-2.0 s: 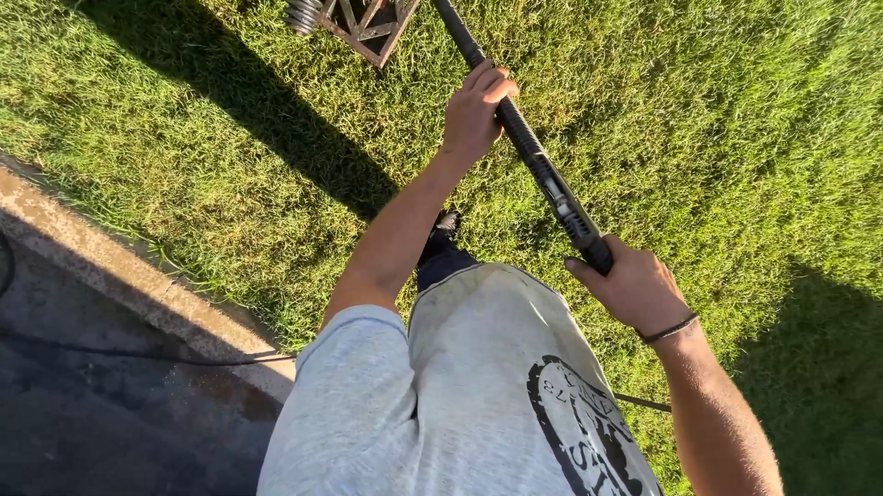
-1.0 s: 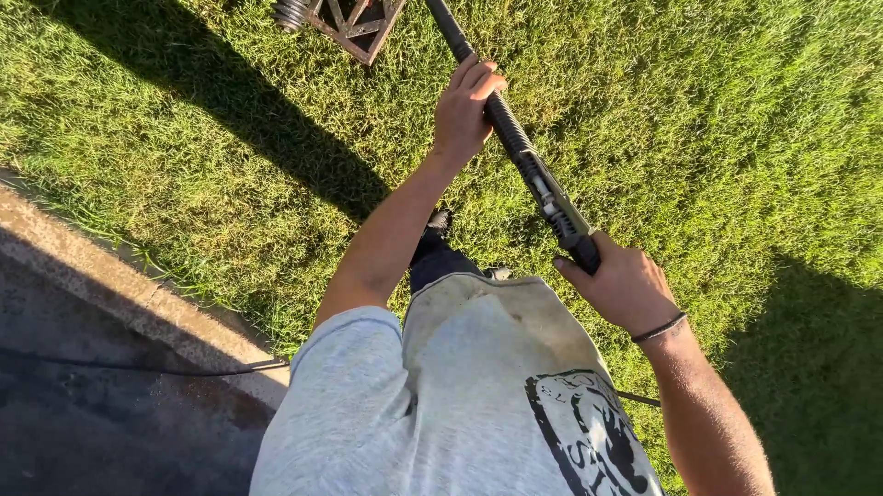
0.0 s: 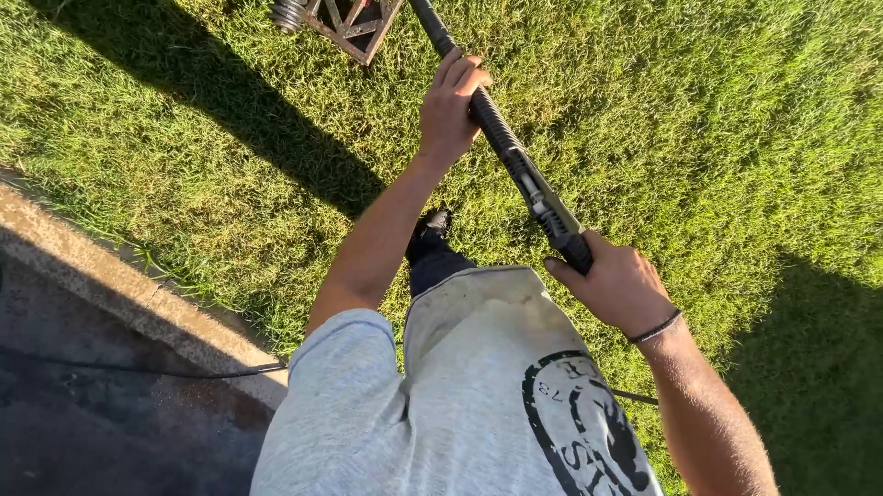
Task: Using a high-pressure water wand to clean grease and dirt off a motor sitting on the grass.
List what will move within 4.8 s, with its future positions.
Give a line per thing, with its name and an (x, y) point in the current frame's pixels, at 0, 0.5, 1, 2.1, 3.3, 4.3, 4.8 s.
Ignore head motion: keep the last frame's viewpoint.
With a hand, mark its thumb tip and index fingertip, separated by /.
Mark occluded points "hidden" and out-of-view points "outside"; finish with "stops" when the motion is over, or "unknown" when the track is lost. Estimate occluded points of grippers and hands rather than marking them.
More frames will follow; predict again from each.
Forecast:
black pressure washer wand: (513, 156) (515, 150) (518, 143) (521, 158) (475, 187) (485, 193) (487, 195)
left hand: (480, 98)/(489, 81) (480, 91)/(489, 74) (481, 85)/(490, 66) (497, 106)/(505, 94) (460, 165)/(470, 156) (468, 160)/(480, 157) (466, 160)/(482, 158)
right hand: (549, 266)/(571, 258) (553, 262)/(573, 254) (554, 258)/(575, 253) (551, 274)/(575, 278) (503, 300)/(526, 296) (508, 307)/(530, 305) (511, 311)/(530, 309)

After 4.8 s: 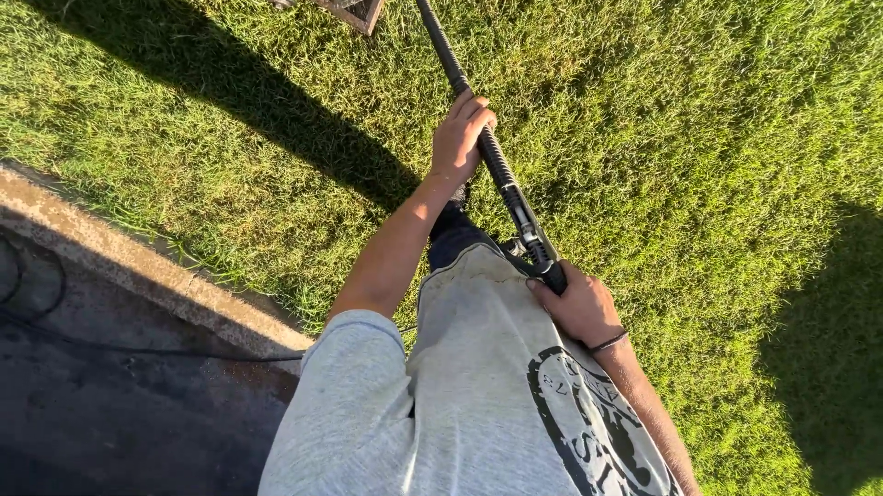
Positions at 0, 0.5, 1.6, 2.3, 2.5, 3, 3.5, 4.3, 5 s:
black pressure washer wand: (497, 165) (478, 211) (475, 329) (341, 294) (343, 300) (351, 310) (332, 317) (337, 322) (346, 324)
left hand: (475, 129)/(490, 126) (453, 191)/(471, 181) (453, 289)/(467, 291) (325, 261)/(334, 267) (324, 272)/(333, 278) (343, 282)/(351, 288) (315, 283)/(329, 290) (318, 282)/(331, 290) (339, 281)/(348, 291)
right hand: (527, 287)/(548, 283) (517, 324)/(538, 318) (498, 443)/(517, 431) (364, 413)/(388, 408) (358, 424)/(383, 417) (355, 433)/(378, 433) (344, 439)/(367, 435) (344, 443)/(366, 436) (341, 452)/(361, 449)

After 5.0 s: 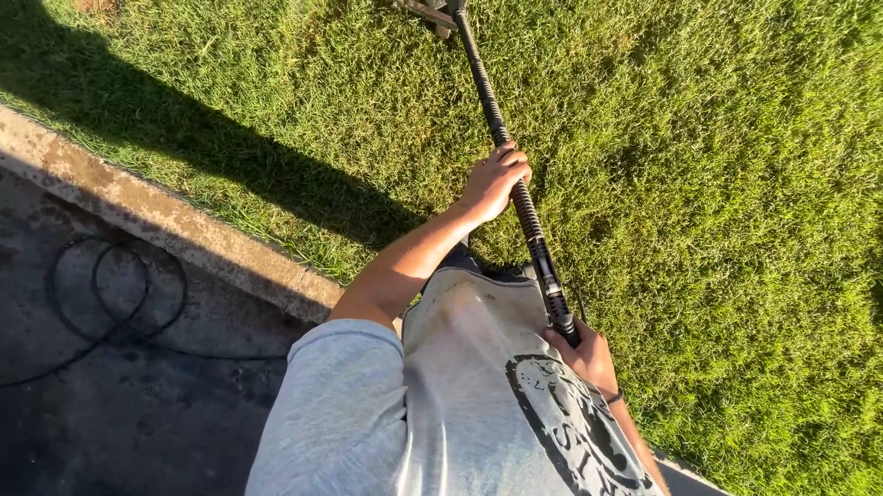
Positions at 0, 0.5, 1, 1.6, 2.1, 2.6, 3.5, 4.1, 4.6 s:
black pressure washer wand: (526, 211) (554, 195) (590, 97) outside outside outside outside outside outside
left hand: (507, 181)/(522, 182) (533, 161)/(553, 162) (566, 108)/(591, 72) (417, 234)/(405, 236) (396, 170)/(390, 167) (393, 228)/(387, 229) (407, 226)/(401, 226) (410, 212)/(403, 211) (410, 214)/(404, 214)
right hand: (539, 337)/(553, 340) (560, 321)/(573, 326) (613, 207)/(628, 203) (623, 63)/(634, 80) (606, 44)/(626, 66) (612, 27)/(635, 43) outside/(637, 8) outside/(632, 6) (626, 5)/(650, 26)

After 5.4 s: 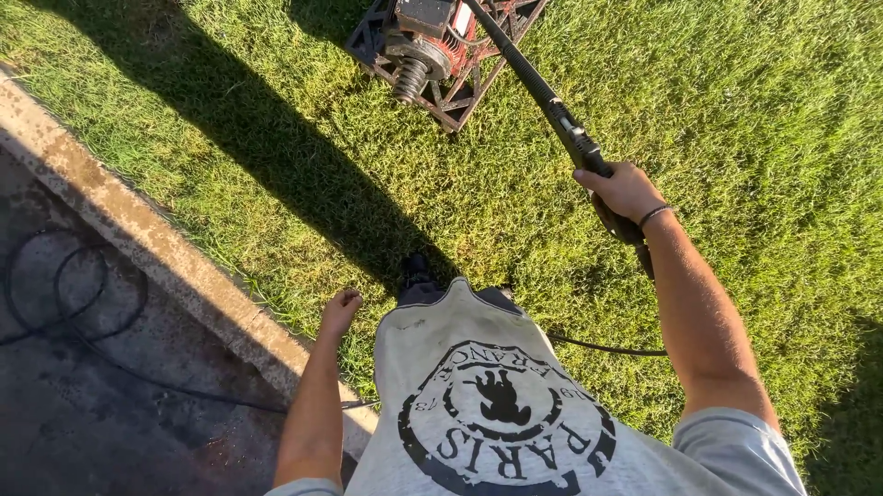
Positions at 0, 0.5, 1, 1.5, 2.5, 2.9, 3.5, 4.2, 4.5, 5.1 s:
black pressure washer wand: (557, 113) (548, 110) (571, 112) (581, 135) (581, 147) (578, 142) (585, 128) (629, 78) (603, 40) outside
left hand: (363, 297)/(359, 293) (371, 297)/(368, 293) (377, 300)/(372, 296) (396, 298)/(388, 294) (398, 287)/(392, 281) (388, 292)/(383, 287) (382, 290)/(376, 285) (393, 292)/(390, 288) (385, 288)/(383, 286) (350, 278)/(352, 277)
right hand: (569, 183)/(587, 201) (552, 176)/(571, 191) (587, 172)/(597, 191) (603, 197)/(610, 213) (597, 216)/(601, 225) (591, 207)/(598, 218) (607, 195)/(617, 210) (663, 139)/(683, 154) (647, 94)/(678, 117) (590, 43)/(638, 73)

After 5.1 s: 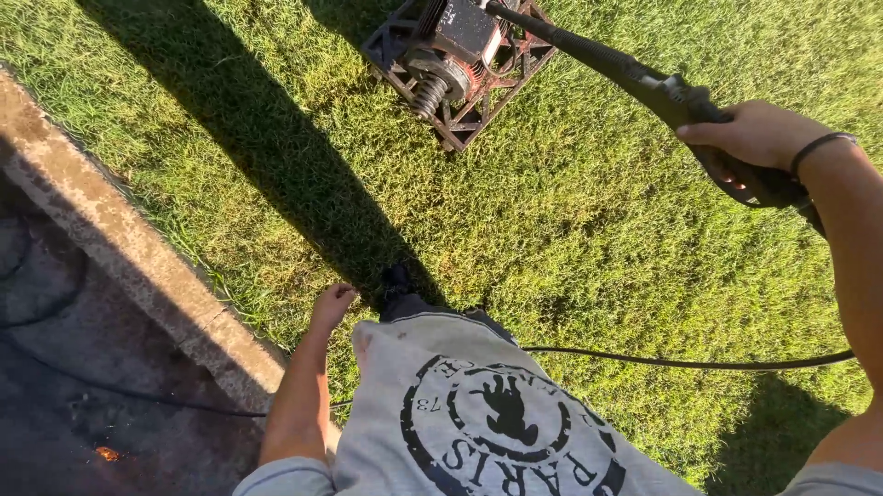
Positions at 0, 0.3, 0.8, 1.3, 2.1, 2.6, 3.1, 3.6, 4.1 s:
black pressure washer wand: (648, 87) (639, 80) (636, 81) (656, 139) (641, 252) (643, 268) (628, 268) (605, 286) (573, 323)
left hand: (354, 293)/(353, 291) (347, 289)/(347, 289) (344, 292)/(344, 291) (349, 291)/(347, 290) (392, 291)/(385, 286) (474, 343)/(462, 335) (452, 355)/(442, 348) (410, 382)/(399, 375) (373, 395)/(368, 386)
right hand: (678, 134)/(709, 166) (671, 130)/(698, 158) (665, 134)/(692, 161) (678, 192)/(698, 220) (658, 325)/(662, 333) (658, 334)/(661, 341) (640, 331)/(640, 338) (617, 353)/(622, 362) (573, 390)/(580, 401)

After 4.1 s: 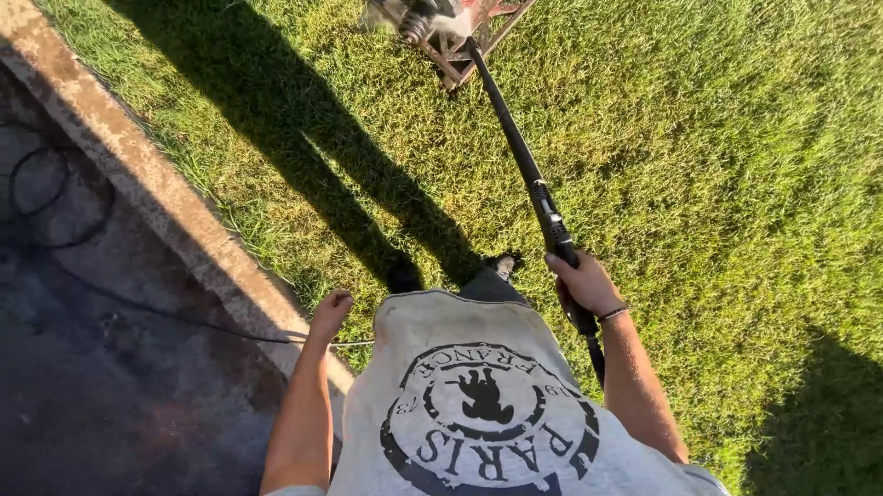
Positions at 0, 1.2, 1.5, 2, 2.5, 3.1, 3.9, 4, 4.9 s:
black pressure washer wand: (539, 193) (506, 217) (501, 213) (488, 214) (502, 210) (507, 206) (517, 188) (517, 189) (557, 184)
left hand: (351, 296)/(349, 292) (334, 311)/(332, 306) (336, 315)/(333, 309) (341, 318)/(338, 313) (338, 327)/(335, 322) (334, 328)/(333, 322) (336, 327)/(335, 321) (337, 326)/(335, 321) (343, 310)/(340, 306)
right hand: (538, 264)/(551, 282) (503, 278)/(519, 293) (499, 280)/(514, 294) (492, 284)/(508, 298) (501, 279)/(518, 295) (504, 268)/(521, 285) (511, 264)/(528, 281) (509, 265)/(527, 281) (549, 256)/(563, 277)

